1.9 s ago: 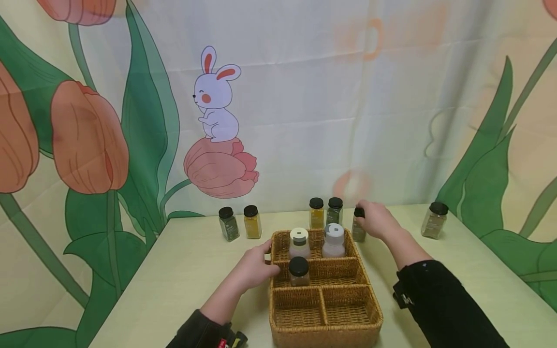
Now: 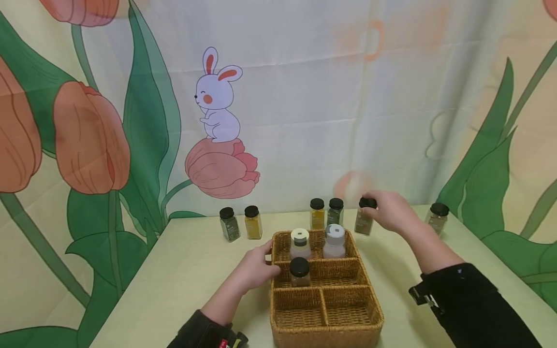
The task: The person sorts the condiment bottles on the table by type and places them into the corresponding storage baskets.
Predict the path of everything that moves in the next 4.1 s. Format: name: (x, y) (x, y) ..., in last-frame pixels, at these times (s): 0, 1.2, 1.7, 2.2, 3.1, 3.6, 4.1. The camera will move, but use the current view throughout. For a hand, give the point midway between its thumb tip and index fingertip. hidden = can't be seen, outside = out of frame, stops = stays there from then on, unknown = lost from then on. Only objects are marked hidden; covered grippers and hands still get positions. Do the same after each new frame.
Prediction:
black-lidded jar of brown spice: (366, 216) (358, 216) (355, 219) (346, 225) (335, 235) (328, 242) (324, 250)
right hand: (358, 202) (352, 201) (348, 204) (338, 211) (326, 220) (320, 228) (314, 237)

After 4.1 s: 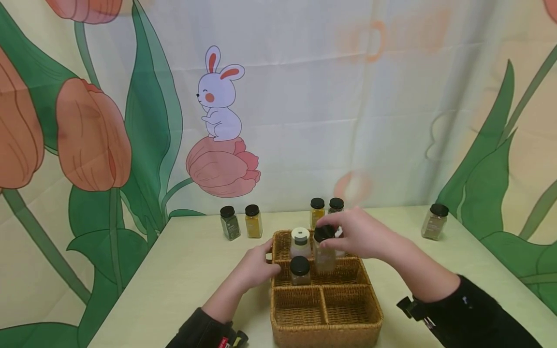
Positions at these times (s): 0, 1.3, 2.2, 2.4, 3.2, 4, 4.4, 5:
black-lidded jar of brown spice: (325, 249) (323, 262) (321, 266) stops
right hand: (315, 236) (313, 252) (313, 261) (312, 261) (312, 264) (311, 266) (309, 265) (310, 240)

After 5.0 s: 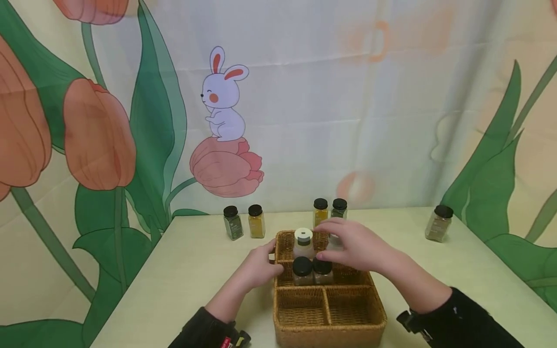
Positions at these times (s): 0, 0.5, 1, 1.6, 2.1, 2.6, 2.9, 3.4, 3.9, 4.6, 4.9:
black-lidded jar of tan spice: (439, 223) (439, 223) (439, 223) (439, 223) (439, 223) (439, 223) (439, 223) (439, 223) (439, 223) (425, 221) (424, 223)
right hand: (313, 241) (333, 215) (352, 207) (368, 203) (381, 202) (393, 201) (402, 203) (412, 209) (416, 216) stops

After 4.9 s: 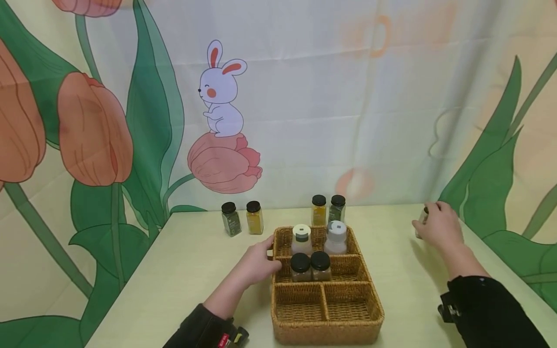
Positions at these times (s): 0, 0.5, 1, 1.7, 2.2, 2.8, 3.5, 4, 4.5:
black-lidded jar of tan spice: (423, 221) (425, 223) (424, 225) (423, 226) (423, 226) (416, 222) (406, 216) (396, 214) (390, 214)
right hand: (414, 211) (417, 207) (417, 210) (416, 210) (415, 210) (407, 205) (396, 199) (387, 198) (382, 199)

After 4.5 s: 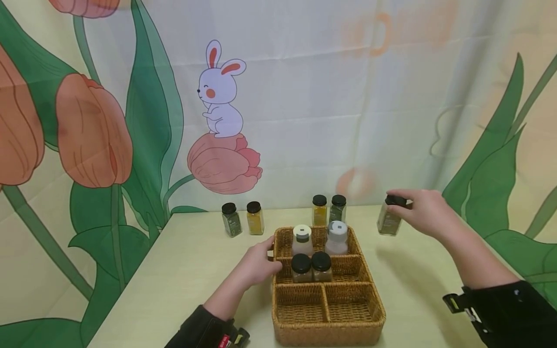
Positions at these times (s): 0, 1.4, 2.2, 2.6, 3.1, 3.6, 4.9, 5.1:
black-lidded jar of tan spice: (391, 215) (373, 222) (360, 232) (356, 236) (353, 239) (350, 245) (344, 259) (344, 260)
right hand: (383, 199) (365, 206) (352, 216) (348, 219) (345, 223) (341, 229) (333, 247) (333, 249)

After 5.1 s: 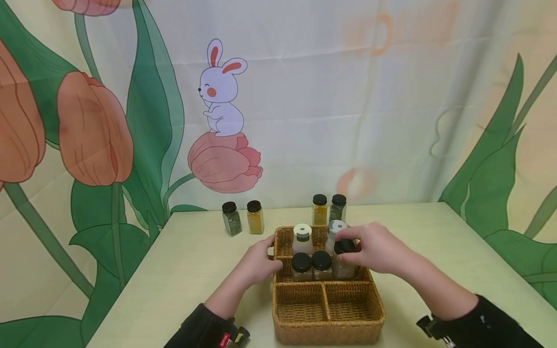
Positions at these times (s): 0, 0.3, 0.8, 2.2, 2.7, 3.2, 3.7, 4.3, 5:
right hand: (333, 248) (333, 250) (332, 253) (332, 257) (333, 250) (342, 225) (356, 207) unknown

